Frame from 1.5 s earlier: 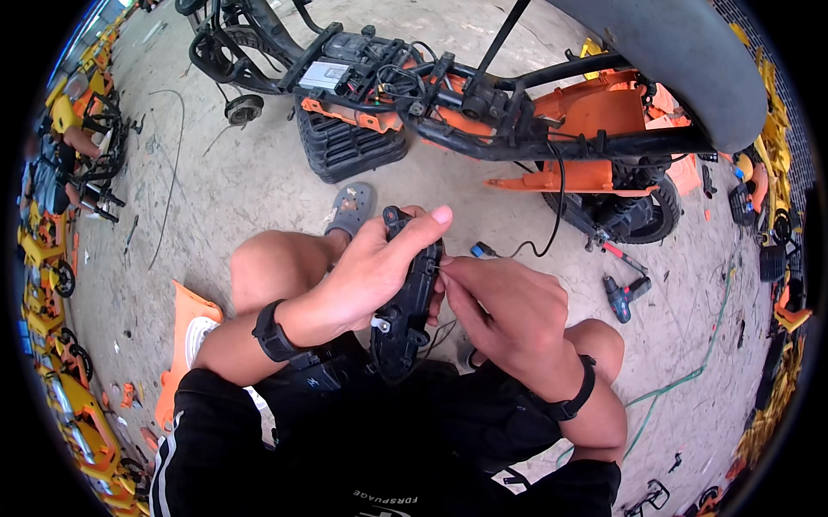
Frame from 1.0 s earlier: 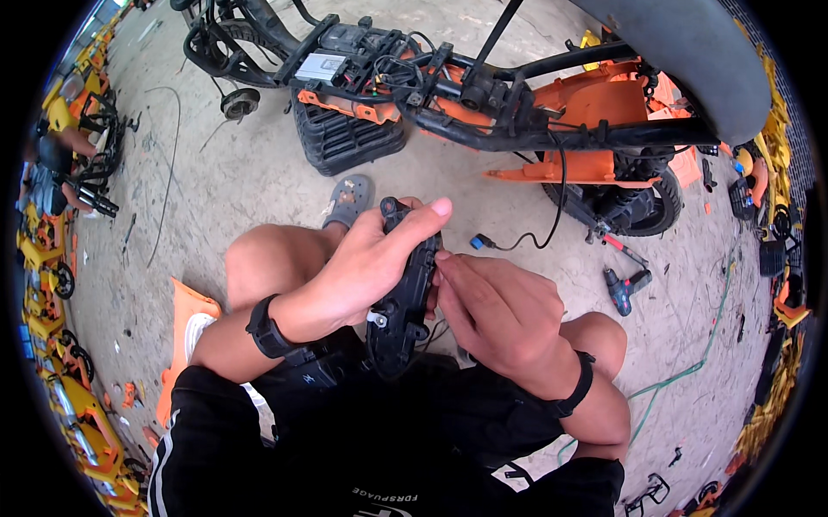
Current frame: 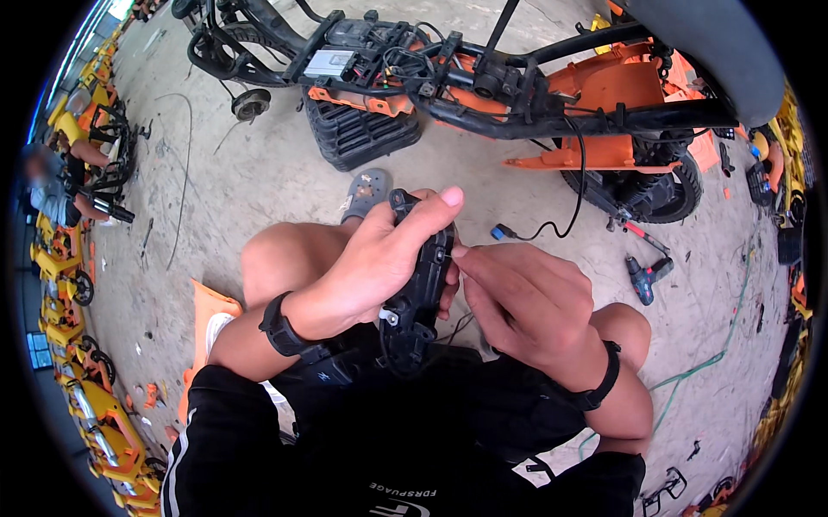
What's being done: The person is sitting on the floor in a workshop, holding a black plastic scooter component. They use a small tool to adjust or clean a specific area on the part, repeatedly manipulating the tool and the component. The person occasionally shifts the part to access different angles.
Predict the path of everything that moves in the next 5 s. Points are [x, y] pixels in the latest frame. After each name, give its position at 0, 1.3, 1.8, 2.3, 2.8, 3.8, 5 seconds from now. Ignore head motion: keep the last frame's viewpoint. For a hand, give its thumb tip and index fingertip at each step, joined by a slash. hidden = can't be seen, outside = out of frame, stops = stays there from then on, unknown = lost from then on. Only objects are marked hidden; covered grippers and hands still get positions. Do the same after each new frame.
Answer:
left hand: [454, 186]/[451, 241] [452, 187]/[447, 239] [451, 188]/[445, 239] [451, 189]/[446, 237] [443, 182]/[447, 236] [442, 183]/[448, 225] [447, 183]/[440, 230]

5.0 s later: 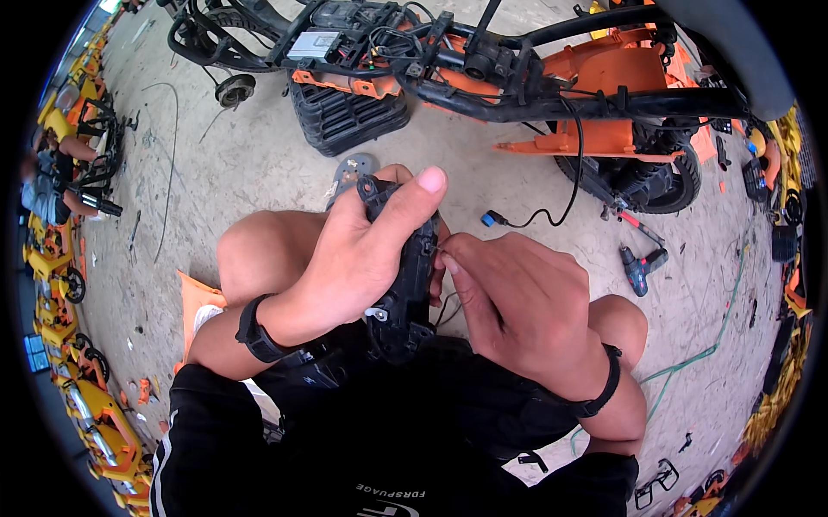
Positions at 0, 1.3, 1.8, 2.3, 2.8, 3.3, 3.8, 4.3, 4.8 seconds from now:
black plastic scooter light housing: [404, 271] [412, 273] [403, 275] [404, 290] [409, 281] [407, 279] [406, 286] stops
left hand: [434, 166]/[427, 218] [450, 187]/[427, 226] [435, 167]/[431, 231] [429, 161]/[438, 246] [439, 170]/[454, 244] [449, 174]/[444, 229] [454, 184]/[447, 248] [454, 182]/[448, 259] [454, 183]/[443, 254]
right hand: [462, 276]/[456, 243] [471, 281]/[459, 253] [471, 269]/[463, 241] [476, 276]/[475, 239] [474, 290]/[473, 247] [467, 283]/[464, 243] [475, 274]/[457, 254] [475, 265]/[467, 245] [467, 293]/[457, 255]

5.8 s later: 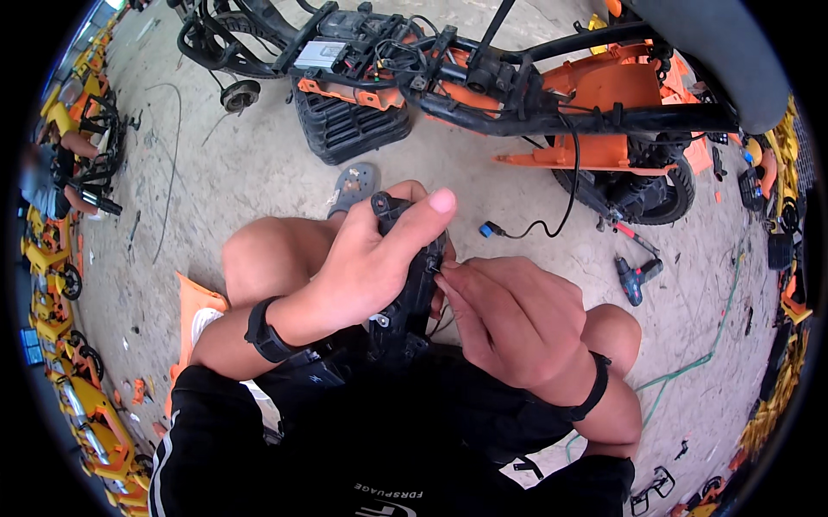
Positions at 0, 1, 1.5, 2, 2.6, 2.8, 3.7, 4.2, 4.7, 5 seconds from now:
black plastic scooter light housing: [408, 282] [412, 265] [413, 265] [412, 263] [413, 264] [413, 268] [415, 261] [399, 259] [435, 225] [452, 224]
thin metal pin tool: [435, 270] [444, 261] [426, 279] [420, 296] [447, 282] [435, 275] [432, 269] hidden hidden hidden
left hand: [439, 188]/[437, 234] [406, 178]/[414, 219] [401, 213]/[411, 220] [401, 256]/[405, 226] [382, 182]/[408, 212] [390, 177]/[410, 216] [425, 207]/[416, 216] [409, 152]/[428, 206] [467, 172]/[443, 151] [477, 181]/[457, 152]
right hand: [465, 284]/[459, 267] [467, 270]/[453, 263] [443, 298]/[451, 280] [432, 308]/[432, 303] [462, 292]/[458, 281] [454, 286]/[454, 275] [442, 280]/[443, 274] [497, 237]/[494, 226] [544, 173]/[541, 169] [540, 227]/[532, 221]

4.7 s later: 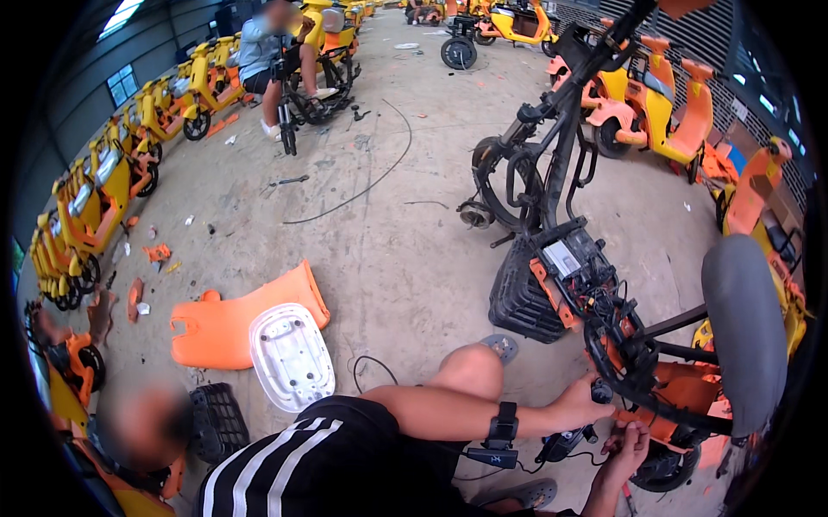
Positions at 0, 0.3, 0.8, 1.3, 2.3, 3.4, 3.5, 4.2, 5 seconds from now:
black plastic scooter light housing: [577, 421] [581, 426] [582, 424] [585, 419] [593, 420] stops
left hand: [614, 407]/[607, 388] [612, 413]/[610, 392] [622, 421]/[616, 410] [627, 379]/[615, 391] [631, 369]/[624, 393] [641, 375]/[635, 403] [641, 375]/[635, 403] [638, 378]/[626, 402] [633, 378]/[621, 402]
right hand: [637, 425]/[635, 422] [620, 449]/[616, 445] [490, 500]/[485, 495] [534, 499]/[533, 488] [601, 468]/[596, 463] [590, 466]/[613, 453] [592, 465]/[615, 452] [591, 459]/[606, 448] [596, 450]/[601, 444]

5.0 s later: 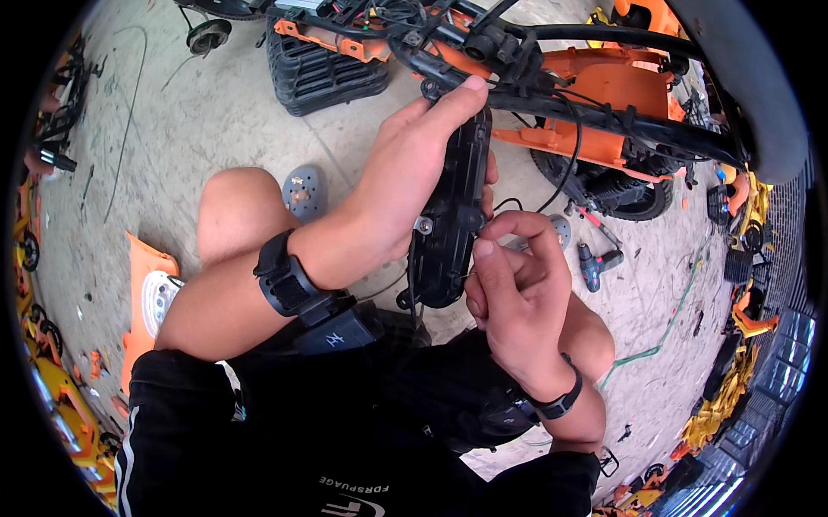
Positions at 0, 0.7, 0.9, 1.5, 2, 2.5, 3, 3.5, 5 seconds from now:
black plastic scooter light housing: [453, 202] [459, 231] [461, 247] [469, 259] [463, 260] [462, 255] [458, 255] [456, 264] [449, 279]
thin metal pin tool: [476, 235] [509, 254] [520, 260] hidden hidden hidden [513, 222] hidden [503, 244]
left hand: [475, 78]/[482, 132] [498, 127]/[513, 177] [498, 156]/[514, 206] [516, 182]/[513, 220] [523, 183]/[510, 213] [522, 182]/[506, 209] [512, 185]/[502, 208] [509, 180]/[502, 216] [496, 194]/[490, 239]
right hand: [482, 248]/[487, 230] [551, 247]/[544, 223] [534, 264]/[549, 246] [528, 239]/[532, 270] [526, 242]/[533, 276] [520, 230]/[523, 264] [519, 219]/[517, 245] [515, 210]/[525, 233] [514, 251]/[525, 255]

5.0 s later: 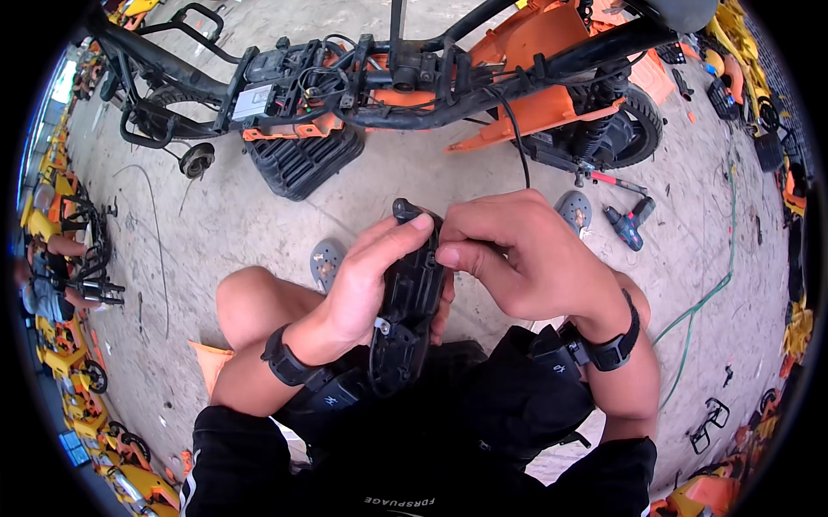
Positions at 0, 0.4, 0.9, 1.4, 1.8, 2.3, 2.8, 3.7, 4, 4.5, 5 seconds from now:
black plastic scooter light housing: [409, 299] [410, 306] [411, 304] [407, 284] [402, 285] [400, 288] [399, 289] [417, 284] [418, 276] [379, 259] [389, 256]
left hand: [419, 212]/[440, 250] [423, 219]/[446, 263] [422, 217]/[449, 258] [412, 200]/[434, 239] [411, 197]/[431, 232] [413, 200]/[430, 233] [409, 200]/[424, 229] [429, 191]/[441, 209] [421, 192]/[431, 203] [362, 179]/[374, 192] [365, 174]/[374, 184]
right hand: [447, 254]/[462, 253] [456, 267]/[469, 264] [460, 258]/[468, 259] [463, 250]/[461, 237] [457, 257]/[451, 240] [461, 258]/[453, 240] [452, 256]/[448, 241] [466, 236]/[475, 241] [461, 241]/[466, 237] [628, 139]/[603, 145] [523, 166]/[517, 156]

